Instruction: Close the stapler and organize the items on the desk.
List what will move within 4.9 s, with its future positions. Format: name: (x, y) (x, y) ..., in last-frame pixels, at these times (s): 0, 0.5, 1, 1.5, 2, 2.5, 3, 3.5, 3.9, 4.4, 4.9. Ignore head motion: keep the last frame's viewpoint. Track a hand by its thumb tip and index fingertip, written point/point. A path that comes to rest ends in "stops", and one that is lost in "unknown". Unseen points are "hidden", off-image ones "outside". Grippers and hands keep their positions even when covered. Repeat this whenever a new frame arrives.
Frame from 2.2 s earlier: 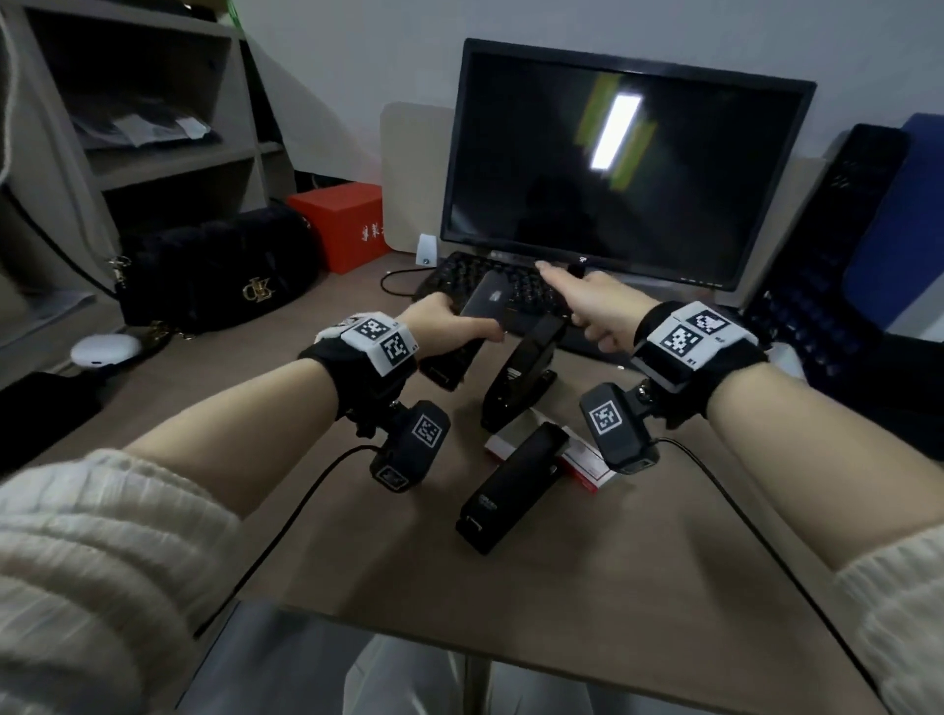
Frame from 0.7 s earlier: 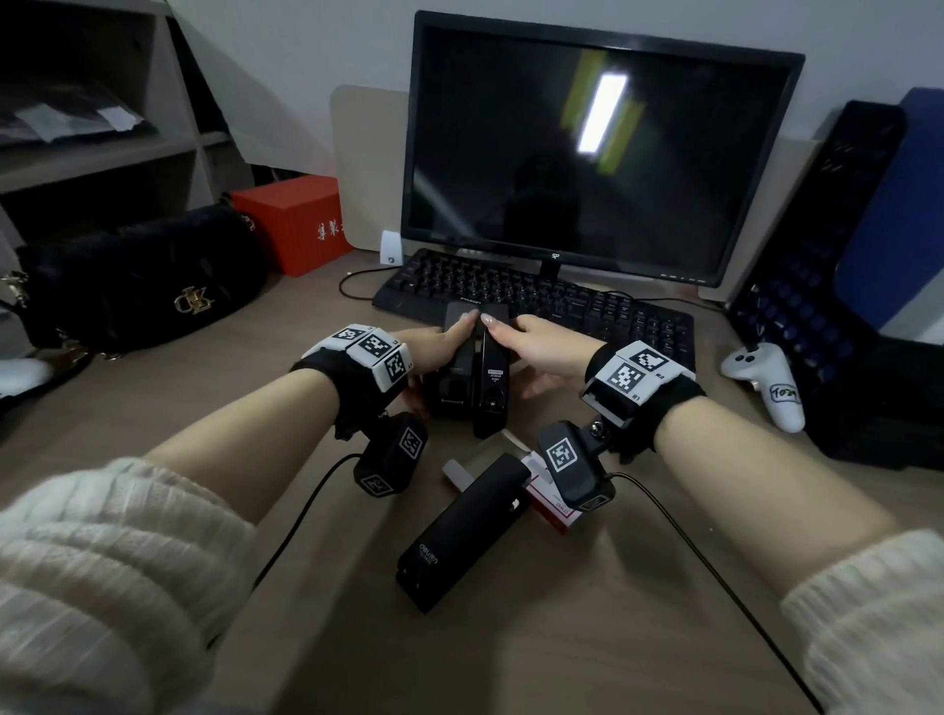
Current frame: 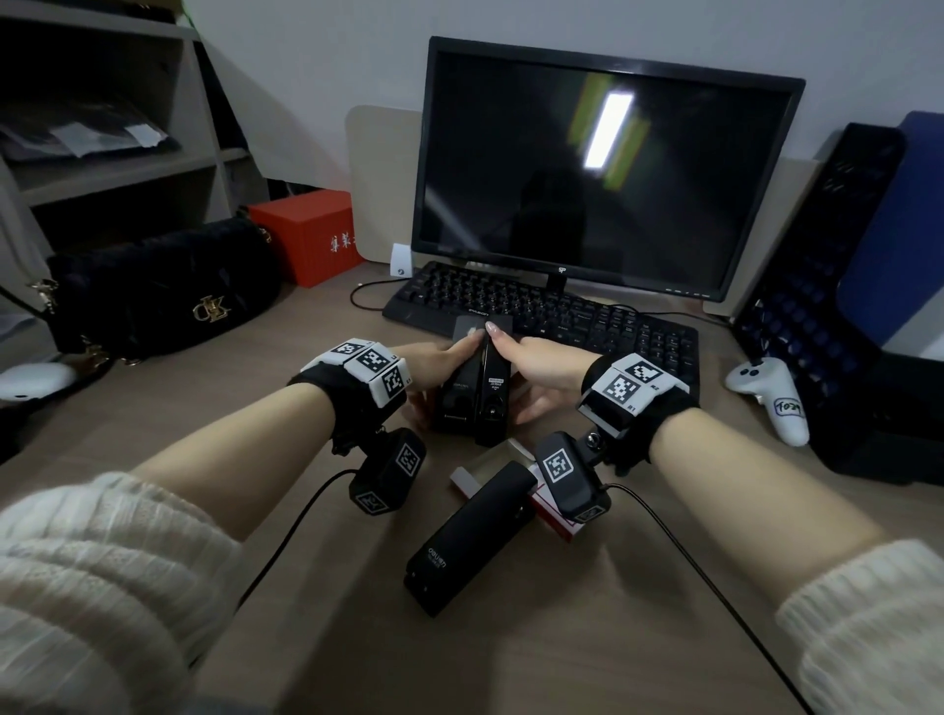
slim black stapler: (470, 537) (470, 537) (470, 537) (461, 537) (463, 541) (494, 482) (553, 379) (535, 393) (532, 390) stops
left hand: (481, 327)/(461, 371) (487, 320)/(463, 360) (484, 402)/(441, 365) (460, 440)/(425, 379) (466, 443)/(434, 389) (465, 407)/(429, 370) (466, 433)/(443, 348) (481, 442)/(461, 371) (488, 444)/(470, 377) (490, 447)/(476, 377) (497, 447)/(477, 370)
right hand: (483, 323)/(485, 376) (493, 320)/(495, 362) (520, 377)/(521, 376) (500, 560)/(470, 532) (499, 565)/(464, 532) (532, 485)/(486, 475) (575, 370)/(545, 370) (553, 375)/(529, 378) (556, 379)/(526, 332) (541, 408)/(530, 345) (548, 421)/(551, 372)

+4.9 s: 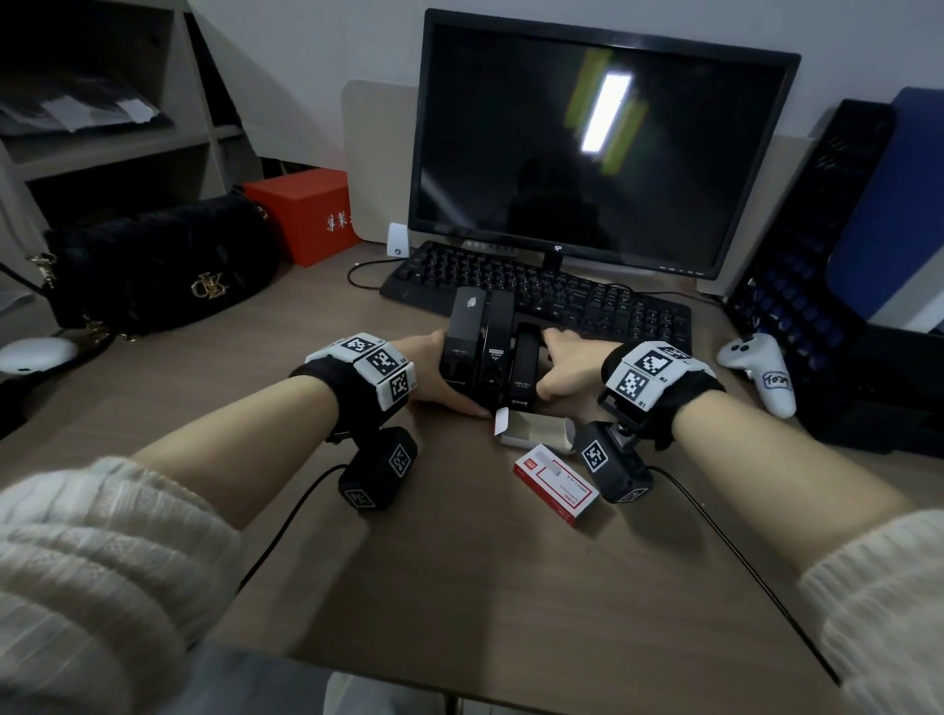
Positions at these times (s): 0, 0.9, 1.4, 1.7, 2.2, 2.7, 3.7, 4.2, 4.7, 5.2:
red and white staple box sleeve: (556, 484) (556, 484) (556, 484) (556, 484) (562, 525) (548, 516) (568, 485) (569, 468) (561, 463) (562, 459)
cardboard staple box inner tray: (535, 431) (535, 431) (535, 431) (535, 431) (535, 431) (513, 441) (489, 444) (496, 445) (495, 447) (496, 439)
left hand: (494, 417)/(474, 345) (492, 418)/(479, 369) (479, 412)/(478, 367) (463, 420)/(433, 383) (473, 421)/(438, 426) (497, 465)/(492, 411) (479, 465)/(441, 450) (476, 474)/(456, 437) (478, 481)/(455, 440) (479, 467)/(473, 429)
right hand: (544, 394)/(547, 348) (501, 409)/(504, 394) (498, 407)/(502, 397) (509, 401)/(547, 379) (536, 511)/(564, 441) (520, 513)/(532, 433) (538, 489)/(534, 405) (544, 472)/(547, 442) (541, 470)/(539, 436) (538, 463)/(542, 429)

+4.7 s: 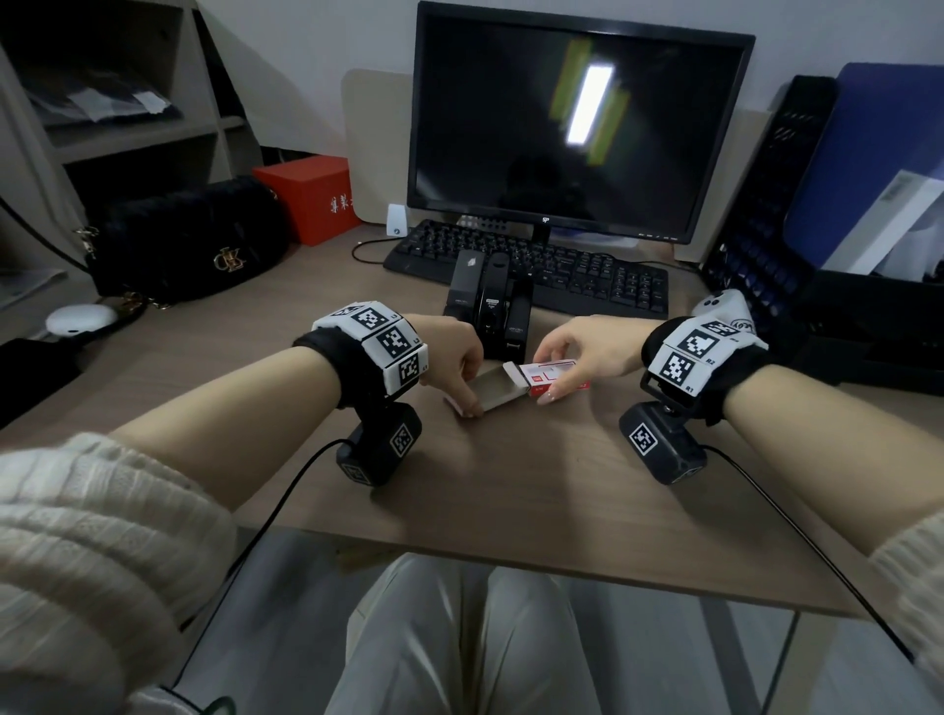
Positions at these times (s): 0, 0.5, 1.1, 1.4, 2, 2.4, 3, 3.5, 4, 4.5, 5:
red and white staple box sleeve: (552, 377) (553, 375) (556, 370) (556, 366) (551, 358) (556, 365) (558, 362) (562, 357) (558, 357) (557, 347) (562, 353)
cardboard staple box inner tray: (496, 386) (496, 378) (499, 373) (501, 372) (498, 357) (491, 362) (496, 357) (500, 350) (495, 336) (492, 337) (495, 319)
left hand: (481, 412)/(460, 382) (482, 400)/(475, 371) (486, 389)/(491, 373) (489, 387)/(500, 374) (492, 373)/(506, 342) (471, 369)/(491, 339) (488, 375)/(494, 341) (486, 364)/(496, 334) (493, 351)/(491, 323) (491, 348)/(484, 321) (490, 335)/(488, 314)
right hand: (536, 399)/(533, 375) (533, 394)/(536, 369) (538, 393)/(539, 365) (541, 387)/(543, 360) (540, 377)/(536, 348) (535, 367)/(556, 366) (540, 386)/(543, 351) (549, 384)/(538, 348) (535, 377)/(533, 348) (539, 379)/(534, 337) (541, 371)/(544, 324)

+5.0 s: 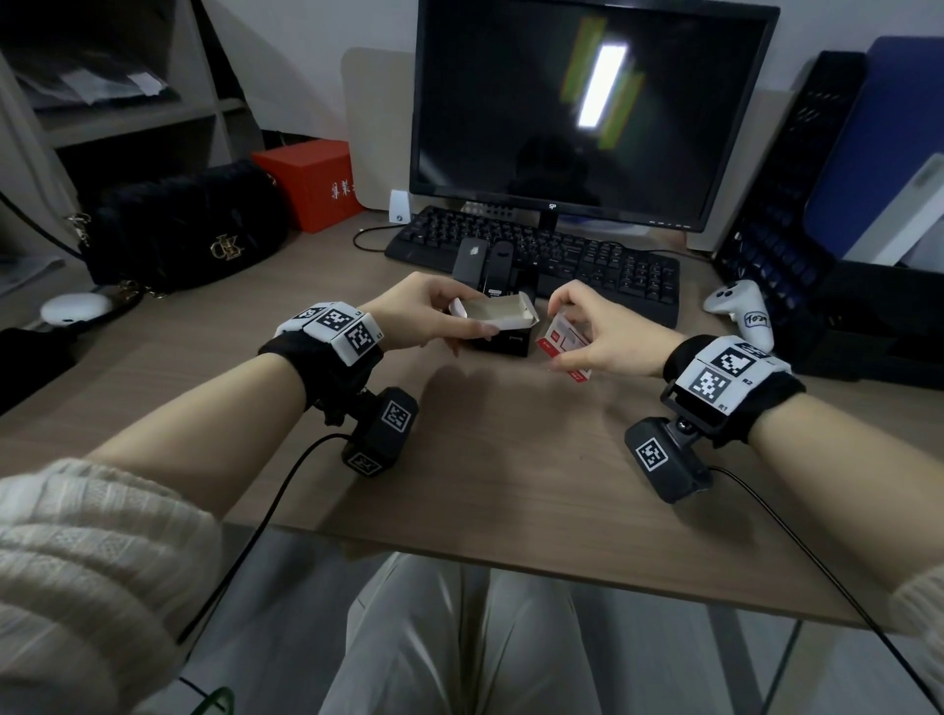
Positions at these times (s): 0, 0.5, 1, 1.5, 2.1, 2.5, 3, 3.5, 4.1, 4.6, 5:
red and white staple box sleeve: (566, 346) (562, 349) (553, 351) (533, 349) (533, 342) (536, 338) (536, 340) (569, 350) (563, 345) (559, 345) (548, 340)
cardboard staple box inner tray: (497, 311) (500, 325) (503, 342) (496, 334) (505, 323) hidden hidden hidden hidden hidden hidden
left hand: (491, 328)/(490, 305) (495, 342)/(498, 314) (502, 359)/(513, 328) (524, 357)/(522, 329) (523, 321)/(499, 351) (521, 328)/(496, 350) (530, 329)/(502, 354) (524, 347)/(484, 368) (474, 336)/(436, 352) (478, 346)/(436, 347) (486, 332)/(439, 345)
right hand: (544, 365)/(548, 317) (541, 369)/(543, 320) (537, 379)/(528, 335) (517, 367)/(503, 329) (518, 363)/(514, 330) (520, 363)/(514, 328) (517, 368)/(505, 328) (543, 365)/(547, 344) (543, 310)/(565, 338) (539, 375)/(555, 341) (525, 368)/(547, 338)

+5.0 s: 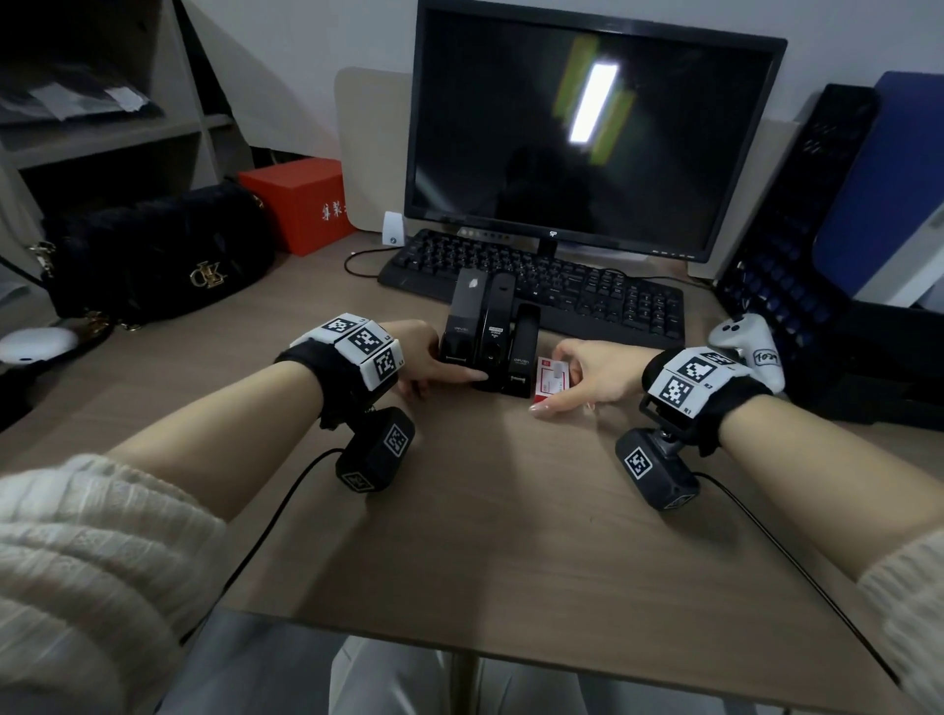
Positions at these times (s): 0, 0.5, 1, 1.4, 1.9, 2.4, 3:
left hand: (486, 373)/(435, 385) (483, 314)/(439, 342) (486, 305)/(447, 309) (491, 290)/(456, 299) (485, 296)/(471, 299) (486, 295)/(456, 289) (480, 315)/(448, 296)
right hand: (528, 412)/(550, 376) (524, 403)/(545, 362) (524, 408)/(545, 373) (524, 408)/(544, 373) (524, 407)/(538, 367) (519, 409)/(539, 349) (516, 425)/(539, 354)

